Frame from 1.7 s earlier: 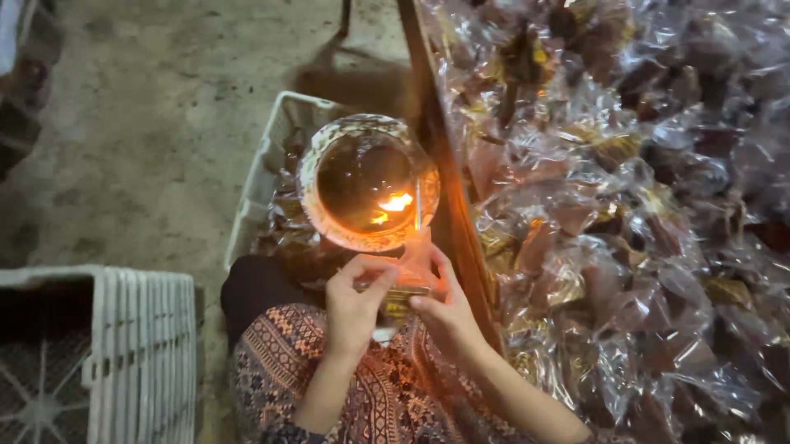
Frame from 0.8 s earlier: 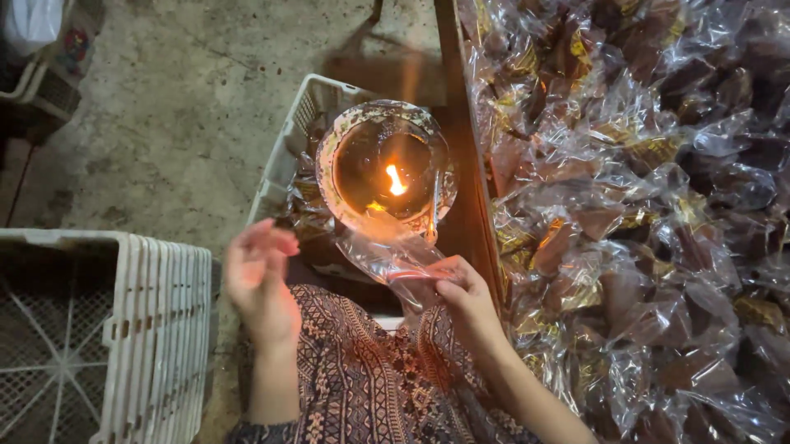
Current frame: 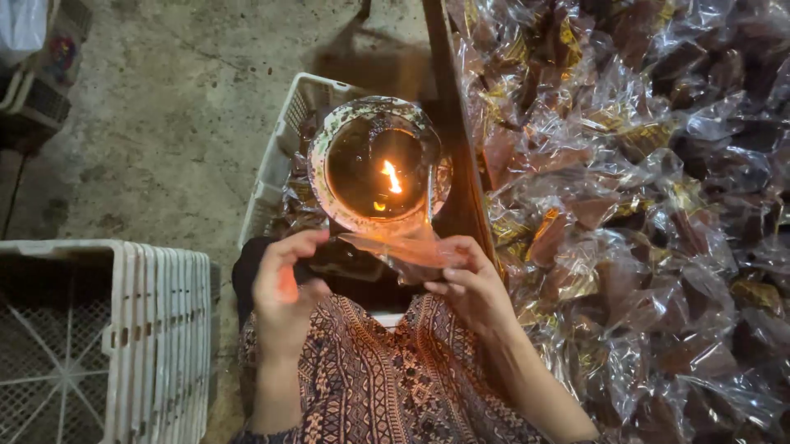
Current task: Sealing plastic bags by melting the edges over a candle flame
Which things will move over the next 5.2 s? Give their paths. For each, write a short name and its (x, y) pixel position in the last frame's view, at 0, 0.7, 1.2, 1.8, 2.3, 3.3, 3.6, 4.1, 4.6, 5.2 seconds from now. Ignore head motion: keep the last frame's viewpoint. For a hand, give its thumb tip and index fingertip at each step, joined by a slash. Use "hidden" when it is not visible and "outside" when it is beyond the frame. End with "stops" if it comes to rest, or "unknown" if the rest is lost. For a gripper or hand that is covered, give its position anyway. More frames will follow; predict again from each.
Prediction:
brown snack in clear plastic bag: (407, 257) (397, 275) (403, 276) (411, 281) (448, 290) (432, 294) (402, 223) (376, 264) (394, 288) hidden
left hand: (335, 285)/(317, 252) (382, 273)/(352, 241) (372, 267)/(363, 284) (404, 298)/(385, 300) (414, 335)/(418, 295) (448, 323)/(453, 324) (428, 388)/(440, 376) (344, 255)/(377, 243) (380, 269)/(386, 256) (340, 267)/(359, 267)
right hand: (442, 267)/(441, 241) (433, 263)/(426, 263) (443, 277)/(447, 288) (423, 304)/(427, 288) (471, 272)/(489, 274) (432, 274)/(423, 267) (405, 215)/(401, 209) (389, 227)/(392, 243) (381, 272)/(414, 247) (607, 203)/(602, 198)

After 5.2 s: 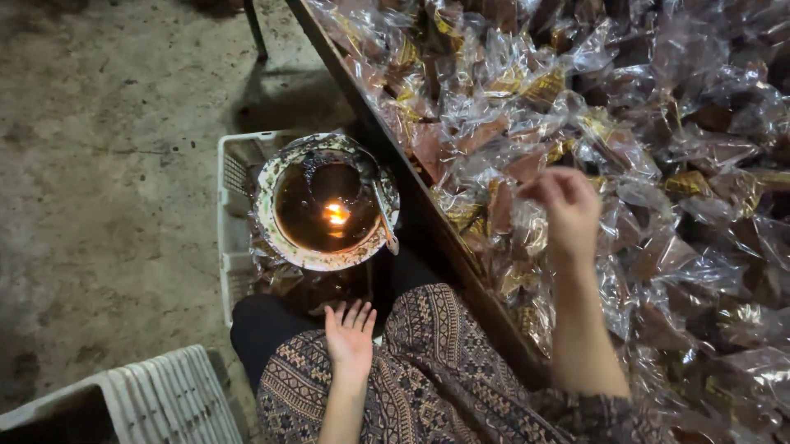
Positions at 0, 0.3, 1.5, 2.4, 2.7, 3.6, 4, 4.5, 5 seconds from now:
brown snack in clear plastic bag: (523, 166) (521, 171) (376, 309) (421, 267) (397, 305) (377, 317) (407, 266) (382, 307) (390, 296)
left hand: (326, 310)/(345, 302) (345, 306)/(359, 299) (334, 299)/(345, 312) (310, 314)/(317, 282) (408, 315)/(395, 302) (358, 336)/(349, 331) (293, 326)/(274, 337) (349, 317)/(347, 325) (360, 319)/(350, 317)
right hand: (540, 180)/(534, 177) (503, 184)/(534, 173) (408, 309)/(394, 264) (432, 300)/(436, 295) (411, 322)/(415, 280) (423, 302)/(431, 305) (456, 258)/(449, 254) (444, 266)/(410, 281) (427, 313)/(435, 231)

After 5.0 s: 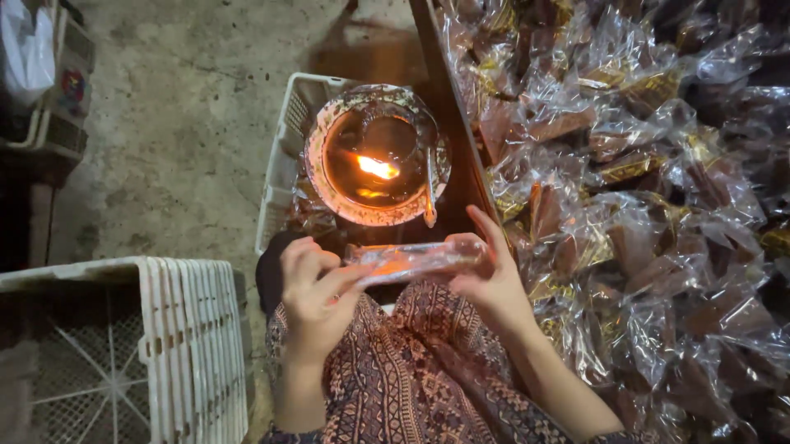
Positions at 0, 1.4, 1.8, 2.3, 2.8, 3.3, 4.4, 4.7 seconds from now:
brown snack in clear plastic bag: (410, 261) (431, 322) (427, 203) (392, 224) (394, 267) (431, 288) hidden hidden
left hand: (374, 274)/(365, 270) (433, 385)/(448, 352) (428, 386)/(443, 354) (420, 346)/(435, 328) (375, 259)/(385, 240) (406, 284)/(418, 269) (391, 276)/(405, 270) (395, 280)/(409, 274)
right hand: (444, 288)/(474, 207) (425, 320)/(416, 312) (433, 192)/(428, 199) (397, 203)/(393, 211) (405, 263)/(417, 290) (442, 241)/(441, 234) unknown

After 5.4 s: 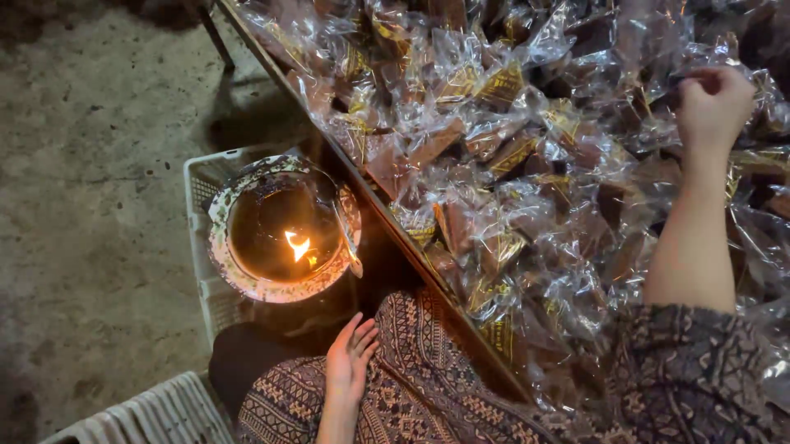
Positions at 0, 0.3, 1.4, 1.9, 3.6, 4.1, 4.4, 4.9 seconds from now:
brown snack in clear plastic bag: hidden hidden hidden hidden (374, 310) (315, 347) (324, 373) (324, 330)
left hand: (349, 327)/(361, 316) (352, 327)/(363, 314) (354, 314)/(363, 302) (348, 318)/(359, 306) (347, 352)/(343, 300) (255, 350)/(246, 361) (305, 372)/(296, 375) outside/(189, 377)
right hand: (686, 87)/(689, 76) (619, 135)/(625, 100) (681, 97)/(693, 73) (764, 71)/(723, 72) (425, 279)/(400, 243) (350, 359)/(342, 312) (360, 358)/(344, 327) (362, 340)/(353, 293)

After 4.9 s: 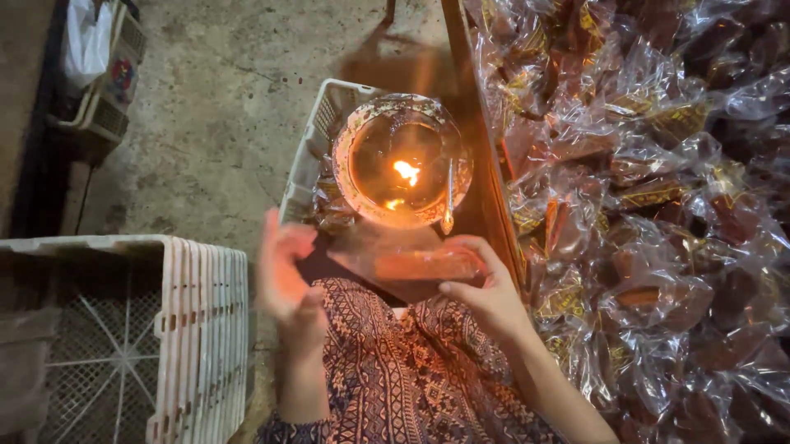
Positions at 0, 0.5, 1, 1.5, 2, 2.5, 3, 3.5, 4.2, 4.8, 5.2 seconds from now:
brown snack in clear plastic bag: (410, 265) (390, 291) (385, 292) (403, 269) (398, 260) (415, 268) (433, 261) (418, 324) (413, 228) (377, 265) (402, 316)
left hand: (333, 298)/(311, 232) (368, 262)/(368, 272) (366, 274)/(353, 281) (383, 273)/(374, 269) (345, 256)/(335, 274) (399, 279)/(401, 274) (384, 273)/(383, 275) (420, 374)/(422, 359) (449, 363)/(454, 360) (357, 263)/(374, 242) (380, 294)/(408, 287)
right hand: (441, 290)/(450, 246) (415, 302)/(414, 278) (424, 306)/(428, 294) (454, 249)/(456, 259) (424, 270)/(439, 271) (429, 300)/(431, 258) (461, 268)/(488, 276) (423, 307)/(400, 287) (412, 213)/(405, 214) (396, 270)/(415, 288) (382, 286)/(399, 251)

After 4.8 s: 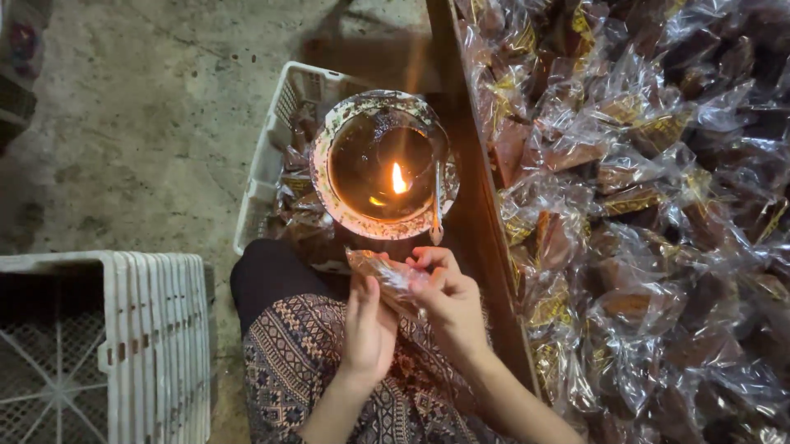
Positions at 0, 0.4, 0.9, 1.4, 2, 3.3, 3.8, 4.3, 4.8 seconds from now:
brown snack in clear plastic bag: (390, 284) (410, 330) hidden hidden hidden hidden hidden hidden hidden
brown snack in clear plastic bag: (574, 157) (574, 157) (574, 157) (499, 237) (409, 293) (397, 297) (418, 280) (438, 290) (475, 307)
left hand: (369, 282)/(383, 258) (385, 308)/(410, 298) (341, 294)/(355, 294) (429, 312)/(404, 268) (381, 311)/(386, 260) (371, 298)/(362, 285) (389, 296)/(384, 292) (393, 303)/(361, 306) (441, 367)/(442, 315)
right hand: (413, 290)/(431, 307) (393, 304)/(407, 265) (565, 192)/(555, 142) (526, 237)/(528, 228) (428, 318)/(449, 256) (446, 302)/(446, 305) (452, 304)/(454, 252) (477, 293)/(495, 292) (507, 266)/(531, 221)

